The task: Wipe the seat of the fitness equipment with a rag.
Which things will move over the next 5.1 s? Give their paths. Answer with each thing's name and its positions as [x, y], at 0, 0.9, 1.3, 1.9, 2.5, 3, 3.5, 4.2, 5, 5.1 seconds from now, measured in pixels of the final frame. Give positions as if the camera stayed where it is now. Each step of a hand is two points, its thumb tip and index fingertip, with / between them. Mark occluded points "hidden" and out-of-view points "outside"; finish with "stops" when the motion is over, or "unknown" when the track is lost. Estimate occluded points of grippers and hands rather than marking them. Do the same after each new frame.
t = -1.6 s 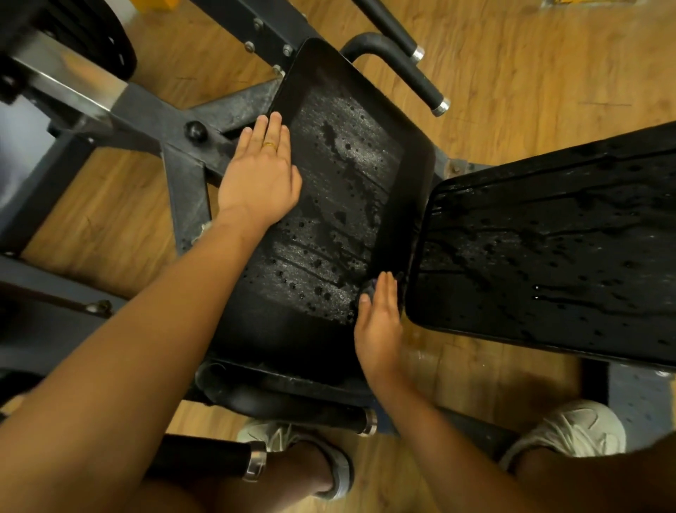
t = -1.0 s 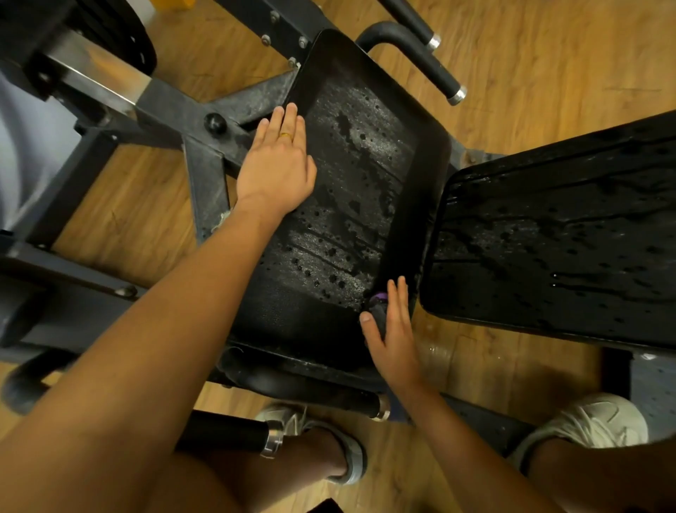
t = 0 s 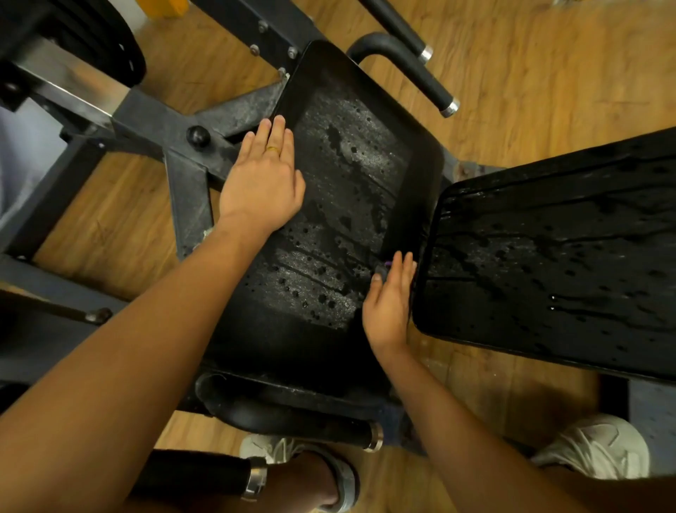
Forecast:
small dark grey rag with purple trim: [382, 272] [418, 146] [401, 140] [358, 93] [362, 100] [396, 129] [404, 134] [409, 173] [404, 180] [404, 179]
right hand: [378, 279]/[400, 256] [416, 150]/[427, 134] [404, 147]/[405, 116] [364, 100]/[364, 67] [367, 108]/[363, 75] [400, 136]/[401, 105] [406, 140]/[411, 116] [410, 179]/[425, 162] [403, 186]/[417, 169] [405, 183]/[419, 167]

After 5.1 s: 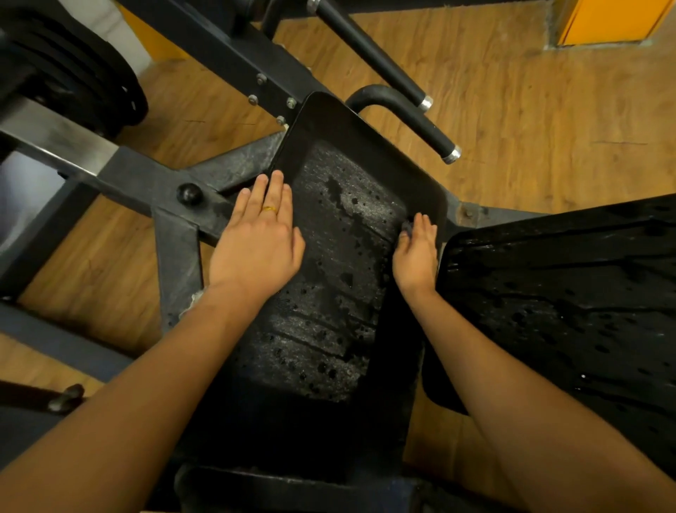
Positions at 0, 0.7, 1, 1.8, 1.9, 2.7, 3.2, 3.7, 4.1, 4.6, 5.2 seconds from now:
small dark grey rag with purple trim: [407, 227] [391, 284] [370, 344] [356, 400] [356, 400] [373, 399] [385, 398] [349, 413] [359, 420] [294, 389] [204, 348]
left hand: [292, 227]/[277, 183] [294, 226]/[278, 183] [293, 227]/[277, 183] [293, 228]/[278, 184] [294, 229]/[279, 185] [398, 426]/[396, 376] [353, 434]/[380, 387] [297, 431]/[349, 405] [310, 426]/[364, 412] [174, 413]/[232, 372] [195, 372]/[190, 319]
right hand: [408, 232]/[423, 214] [392, 288]/[408, 266] [371, 352]/[384, 320] [354, 413]/[369, 369] [354, 408]/[370, 365] [357, 471]/[397, 388] [361, 468]/[397, 390] [360, 467]/[388, 399] [353, 469]/[384, 397] [354, 469]/[384, 397] [367, 373]/[385, 335]

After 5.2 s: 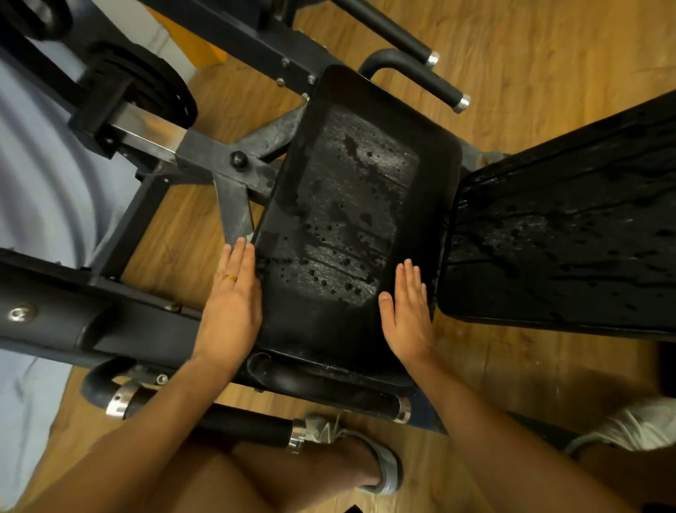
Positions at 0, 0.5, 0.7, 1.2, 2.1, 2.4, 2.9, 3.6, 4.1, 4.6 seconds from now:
small dark grey rag with purple trim: [259, 267] [284, 210] [293, 179] [273, 232] [315, 125] [305, 139] [328, 95] [295, 178] [267, 266] [246, 315]
left hand: [254, 282]/[247, 245] [282, 216]/[273, 187] [290, 183]/[282, 153] [270, 247]/[263, 211] [312, 130]/[304, 100] [303, 147]/[295, 113] [326, 99]/[322, 76] [291, 196]/[287, 156] [265, 297]/[279, 262] [251, 335]/[281, 273]
right hand: [387, 292]/[403, 265] [389, 293]/[403, 267] [389, 294]/[403, 266] [389, 294]/[402, 268] [389, 293]/[402, 266] [402, 241]/[417, 219] stops

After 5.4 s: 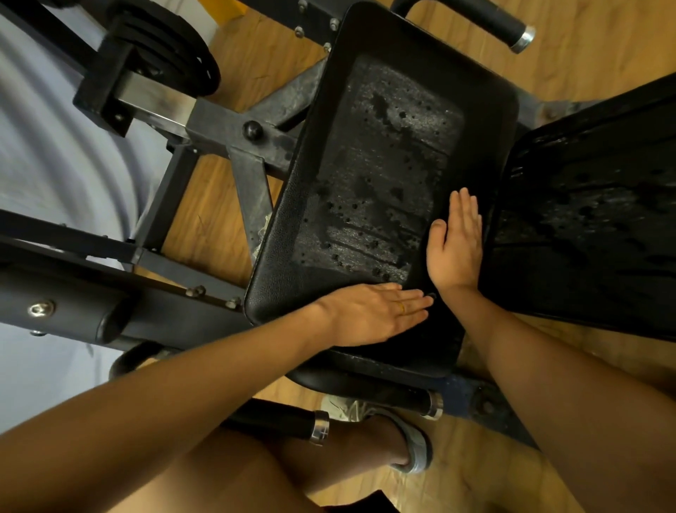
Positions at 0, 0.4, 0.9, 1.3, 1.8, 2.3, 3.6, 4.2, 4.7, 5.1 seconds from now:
small dark grey rag with purple trim: hidden hidden hidden [288, 238] hidden hidden hidden [298, 201] hidden hidden
left hand: [394, 320]/[428, 306] [312, 319]/[344, 288] [303, 307]/[309, 261] [288, 271]/[296, 231] [300, 233]/[300, 197] [316, 164]/[315, 131] [344, 79]/[352, 48] [298, 232]/[300, 195] [306, 304]/[339, 268] [326, 303]/[361, 279]

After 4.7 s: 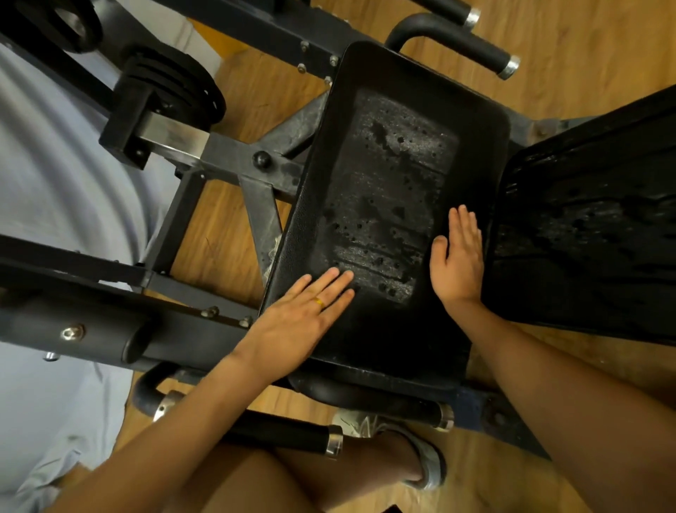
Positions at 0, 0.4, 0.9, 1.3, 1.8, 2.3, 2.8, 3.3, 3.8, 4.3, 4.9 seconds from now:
small dark grey rag with purple trim: hidden hidden hidden hidden hidden [384, 80] hidden hidden hidden [423, 112] hidden
left hand: [317, 321]/[347, 285] [336, 319]/[369, 295] [304, 292]/[304, 258] [315, 221]/[318, 192] [340, 126]/[344, 107] [365, 83]/[387, 75] [395, 97]/[420, 97] [426, 116]/[449, 119] [418, 111]/[441, 112] [405, 106]/[431, 111] [340, 129]/[349, 95]

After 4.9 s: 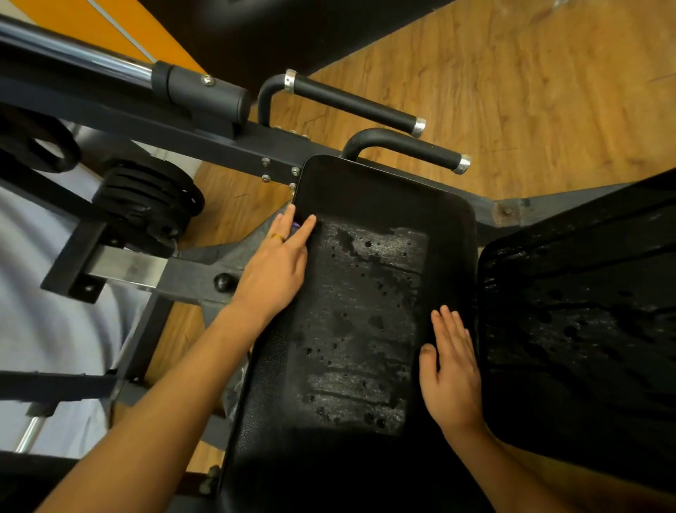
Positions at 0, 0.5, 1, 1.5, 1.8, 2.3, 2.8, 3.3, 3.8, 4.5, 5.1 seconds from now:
small dark grey rag with purple trim: hidden hidden [291, 253] hidden hidden hidden [271, 392] [228, 447] [286, 459] [363, 456] [379, 463]
left hand: [303, 244]/[309, 210] [317, 188]/[319, 161] [294, 269]/[283, 233] [309, 207]/[305, 171] [305, 233]/[301, 201] [278, 384]/[272, 335] [275, 404]/[250, 355] [287, 448]/[287, 398] [324, 470]/[337, 408] [402, 471]/[420, 418] [404, 490]/[318, 416]
right hand: [431, 345]/[436, 313] [431, 345]/[437, 312] [430, 345]/[437, 314] [431, 345]/[438, 312] [431, 345]/[437, 313] [431, 345]/[437, 312] [433, 344]/[439, 312] [433, 343]/[439, 311] [433, 343]/[439, 311] [433, 344]/[438, 312] [421, 416]/[448, 387]

